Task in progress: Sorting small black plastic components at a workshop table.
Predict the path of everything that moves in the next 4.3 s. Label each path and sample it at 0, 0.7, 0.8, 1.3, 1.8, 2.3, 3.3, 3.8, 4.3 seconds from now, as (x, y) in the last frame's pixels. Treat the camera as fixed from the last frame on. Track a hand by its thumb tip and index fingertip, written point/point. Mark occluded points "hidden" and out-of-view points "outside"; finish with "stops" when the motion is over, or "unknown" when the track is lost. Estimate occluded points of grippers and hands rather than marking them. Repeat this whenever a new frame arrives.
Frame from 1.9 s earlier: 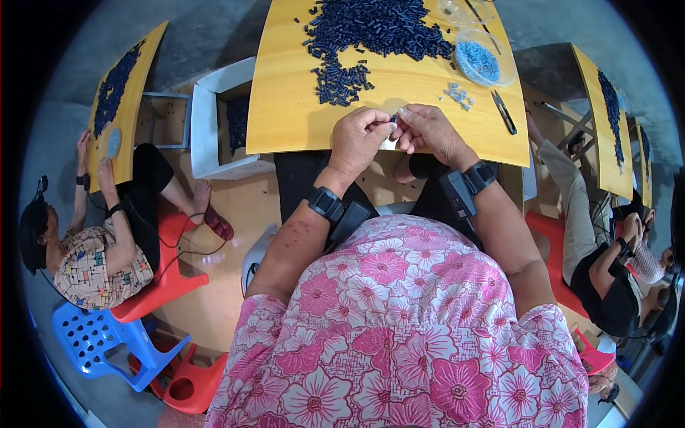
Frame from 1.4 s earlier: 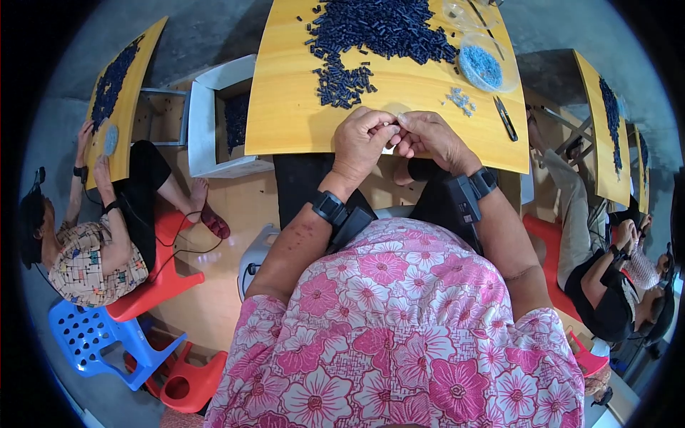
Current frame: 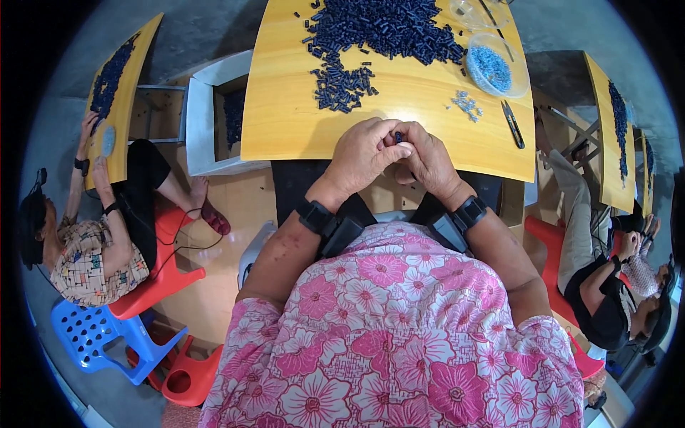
small dark blue plastic tube: (398, 137) (397, 137) (398, 137) (415, 142) (455, 167) (471, 166) hidden hidden hidden
left hand: (411, 152)/(401, 129) (405, 149)/(398, 131) (404, 149)/(399, 131) (399, 160)/(404, 126) (387, 151)/(397, 127) (386, 152)/(396, 128) (387, 157)/(397, 138) (391, 158)/(400, 139) (396, 164)/(404, 142)
right hand: (395, 147)/(393, 131) (397, 141)/(392, 132) (398, 141)/(393, 132) (406, 154)/(411, 132) (439, 176)/(452, 151) (458, 177)/(467, 152) (526, 163)/(527, 153) (421, 117)/(411, 105) (398, 69)/(389, 51)

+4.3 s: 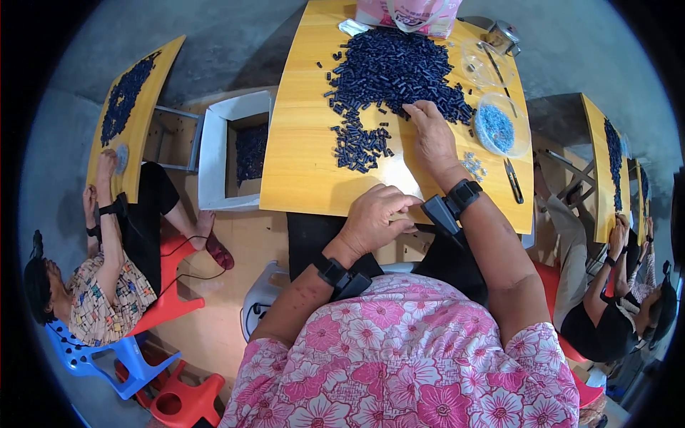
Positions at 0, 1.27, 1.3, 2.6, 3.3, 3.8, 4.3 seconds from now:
small dark blue plastic tube: hidden (409, 119) (409, 119) hidden (426, 180) (413, 185) (414, 185)
left hand: (407, 223)/(416, 203) (408, 222)/(416, 203) (408, 222)/(416, 203) (403, 205)/(407, 195) (404, 201)/(406, 191) (404, 193)/(405, 187) (406, 195)/(406, 188)
right hand: (412, 127)/(405, 107) (411, 130)/(407, 109) (411, 130)/(407, 109) (422, 172)/(424, 169) (429, 183)/(428, 176) (414, 190)/(413, 182) (413, 190)/(412, 182)

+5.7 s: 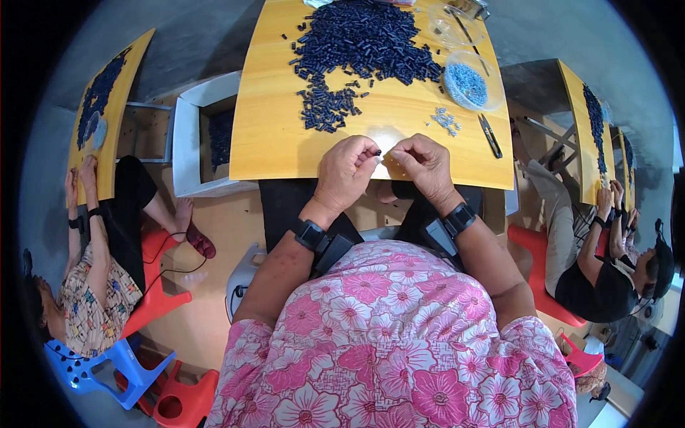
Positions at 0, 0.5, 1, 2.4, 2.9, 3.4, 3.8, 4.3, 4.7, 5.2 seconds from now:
right hand: (397, 155)/(396, 153) (437, 130)/(436, 121) (430, 127)/(431, 122) (395, 151)/(386, 147) (394, 155)/(386, 149) (400, 154)/(389, 151) (392, 166)/(385, 147) (395, 161)/(387, 148) (392, 172)/(385, 152) (371, 114)/(368, 104)

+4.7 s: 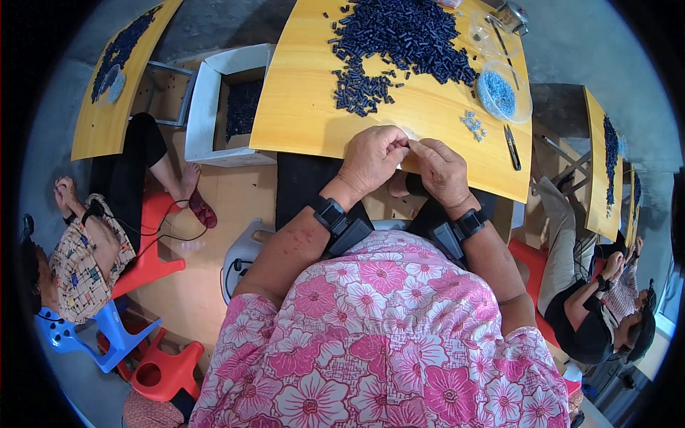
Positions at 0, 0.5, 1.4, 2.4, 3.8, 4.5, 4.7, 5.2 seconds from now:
small dark blue plastic tube: (408, 146) (410, 151) (401, 132) (401, 133) (407, 138) stops
left hand: (404, 150)/(401, 145) (407, 155)/(403, 150) (397, 137)/(394, 129) (398, 139)/(398, 134) stops
right hand: (413, 166)/(411, 144) (401, 105)/(400, 94) (417, 128)/(416, 123) (403, 141)/(401, 132) (415, 136)/(408, 130) stops

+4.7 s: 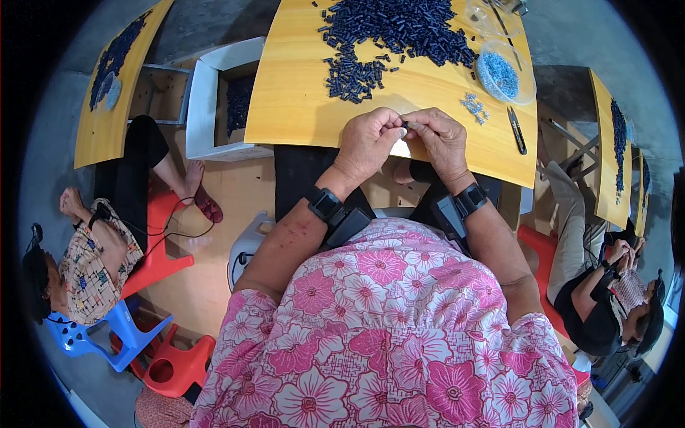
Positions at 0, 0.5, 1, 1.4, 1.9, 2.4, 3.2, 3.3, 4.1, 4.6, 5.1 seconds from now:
left hand: (399, 131)/(397, 127) (399, 128)/(398, 124) (398, 127)/(398, 125) (399, 128)/(398, 127) (403, 130)/(401, 127) (402, 131)/(399, 129) (402, 125)/(399, 118) (401, 124)/(399, 117) (404, 135)/(402, 109) (414, 140)/(405, 119) (413, 142)/(407, 121)
right hand: (410, 129)/(404, 119) (413, 125)/(405, 117) (412, 128)/(406, 116) (411, 131)/(404, 119) (413, 129)/(405, 120) (412, 126)/(406, 122) (415, 111)/(403, 122) (413, 111)/(402, 124) (404, 135)/(401, 124) (396, 142)/(398, 119) (398, 139)/(397, 124)

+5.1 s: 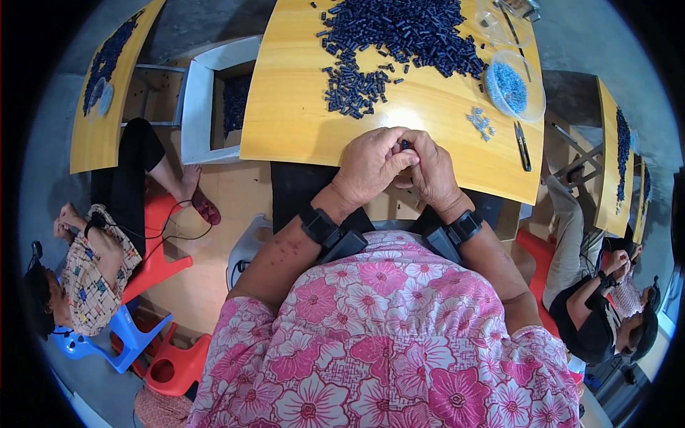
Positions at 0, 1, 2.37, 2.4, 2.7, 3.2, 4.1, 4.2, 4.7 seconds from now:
left hand: (415, 159)/(410, 135) (391, 160)/(405, 140) (404, 172)/(417, 155) (404, 173)/(417, 155) (402, 172)/(414, 155) (401, 171)/(417, 156) (366, 129)/(340, 71) (371, 126)/(346, 68) (369, 123)/(345, 68)
right hand: (400, 153)/(399, 138) (523, 216)/(526, 208) (413, 89)/(407, 74) (412, 88)/(406, 73) (397, 90)/(393, 67) (413, 80)/(401, 59) (404, 79)/(398, 59) (404, 80)/(398, 61) (404, 83)/(399, 65)

